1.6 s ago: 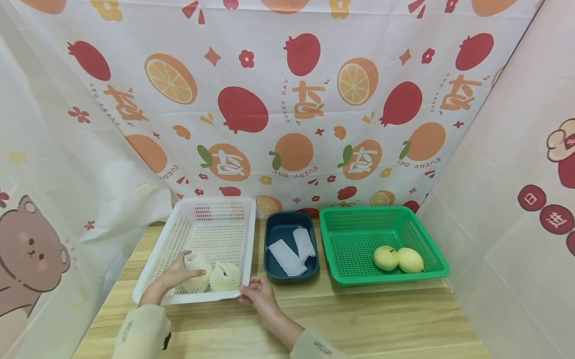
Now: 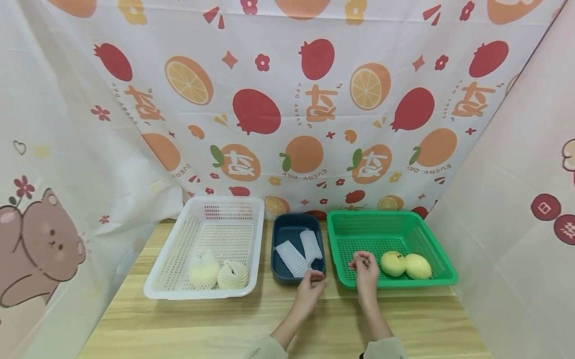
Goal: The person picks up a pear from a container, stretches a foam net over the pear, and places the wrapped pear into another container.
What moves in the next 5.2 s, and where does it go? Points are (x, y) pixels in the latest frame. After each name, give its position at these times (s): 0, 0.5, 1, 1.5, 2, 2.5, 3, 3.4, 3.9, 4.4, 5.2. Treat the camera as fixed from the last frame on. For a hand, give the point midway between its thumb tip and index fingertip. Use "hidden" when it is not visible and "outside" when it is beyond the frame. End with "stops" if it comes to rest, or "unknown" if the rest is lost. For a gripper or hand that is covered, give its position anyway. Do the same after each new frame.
yellow pear: (418, 266) (418, 266) (418, 266) (418, 266) (414, 263) (412, 265) (409, 266) (409, 265) (409, 253) (396, 245) (357, 261)
left hand: (310, 280) (330, 273) (334, 276) (336, 277) (337, 277) (336, 277) (336, 278) (336, 278) (335, 277) (332, 277) (323, 286)
right hand: (341, 255) (352, 260) (353, 260) (382, 250) (397, 257) unknown

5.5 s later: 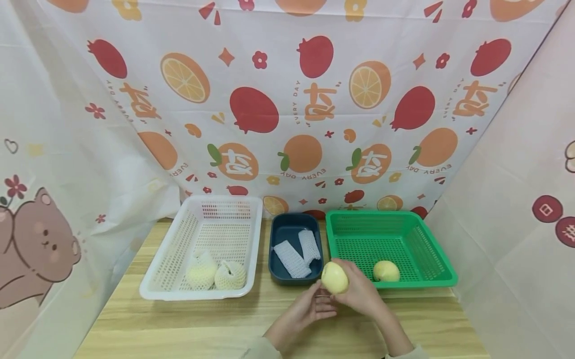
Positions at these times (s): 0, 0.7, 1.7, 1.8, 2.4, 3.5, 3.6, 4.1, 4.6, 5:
yellow pear: (335, 277) (312, 295) (308, 300) (306, 302) (300, 308) (298, 311) stops
left hand: (312, 288) (290, 289) (287, 296) (287, 296) (287, 305) (284, 311) (284, 311) (284, 311) (269, 292) (258, 274)
right hand: (318, 279) (295, 292) (294, 297) (292, 298) (283, 307) (280, 315) (280, 315) (281, 314) (286, 314) (296, 304)

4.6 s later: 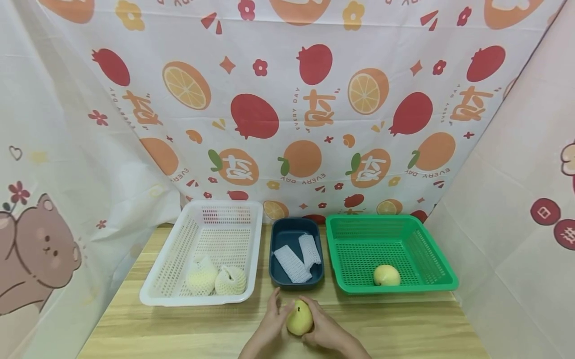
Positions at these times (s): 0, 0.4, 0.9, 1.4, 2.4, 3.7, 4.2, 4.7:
white foam net: (310, 250) (310, 250) (310, 250) (310, 250) (305, 248) (300, 252) (295, 257) (296, 257)
left hand: (270, 296) (258, 278) (260, 275) (260, 275) (259, 276) (265, 275) (281, 269) (283, 274)
right hand: (287, 319) (297, 309) (293, 288) (289, 268) (294, 263) (300, 261) (297, 273) (300, 276)

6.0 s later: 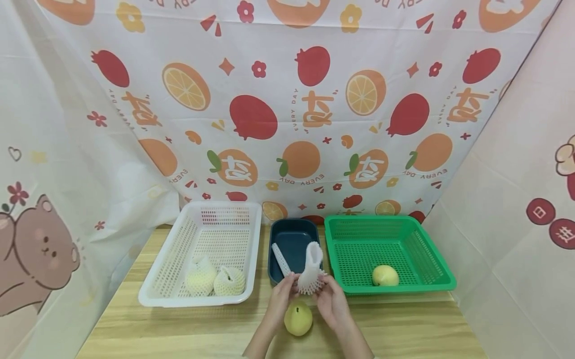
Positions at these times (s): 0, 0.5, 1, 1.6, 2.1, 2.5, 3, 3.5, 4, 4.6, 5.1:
white foam net: (311, 271) (304, 283) (304, 302) (298, 310) (299, 315) stops
left hand: (283, 277) (276, 276) (286, 292) (273, 299) (272, 302) (269, 304) (268, 308) (266, 310) (269, 301) (285, 315) (285, 316)
right hand: (301, 275) (300, 281) (299, 279) (290, 293) (293, 302) (293, 305) (294, 306) (295, 307) (295, 307) (294, 308) (299, 303)

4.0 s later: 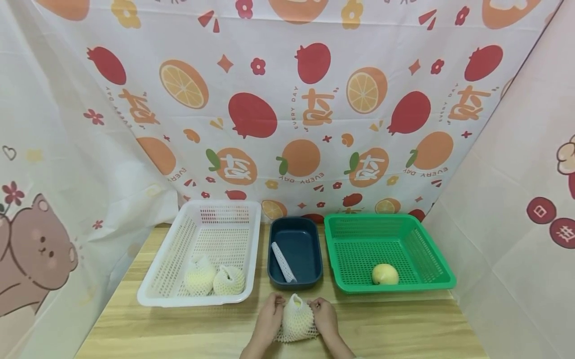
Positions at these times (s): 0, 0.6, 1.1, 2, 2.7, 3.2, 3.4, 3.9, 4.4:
yellow pear: (297, 318) (299, 317) (299, 317) (298, 309) (294, 282) (294, 281) (296, 279) (304, 276) (305, 275)
white foam net: (297, 318) (299, 316) (299, 316) (298, 309) (294, 284) (293, 282) (296, 280) (304, 276) (305, 275)
left hand: (269, 301) (285, 314) (285, 316) (283, 310) (273, 280) (275, 276) (275, 276) (275, 274) (282, 279)
right hand: (294, 306) (294, 307) (299, 302) (296, 304) (294, 281) (292, 282) (293, 279) (297, 276) (298, 274)

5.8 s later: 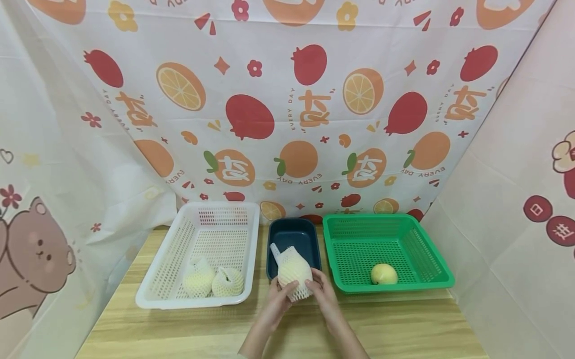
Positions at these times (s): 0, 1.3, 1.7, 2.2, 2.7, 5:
yellow pear: (295, 275) (303, 288) (306, 289) (303, 290) (296, 290) (265, 258)
white foam net: (295, 274) (303, 287) (306, 288) (303, 290) (296, 290) (265, 258)
left hand: (275, 278) (285, 290) (284, 293) (278, 287) (273, 284) (240, 252)
right hand: (294, 274) (294, 280) (295, 278) (297, 278) (294, 279) (237, 290)

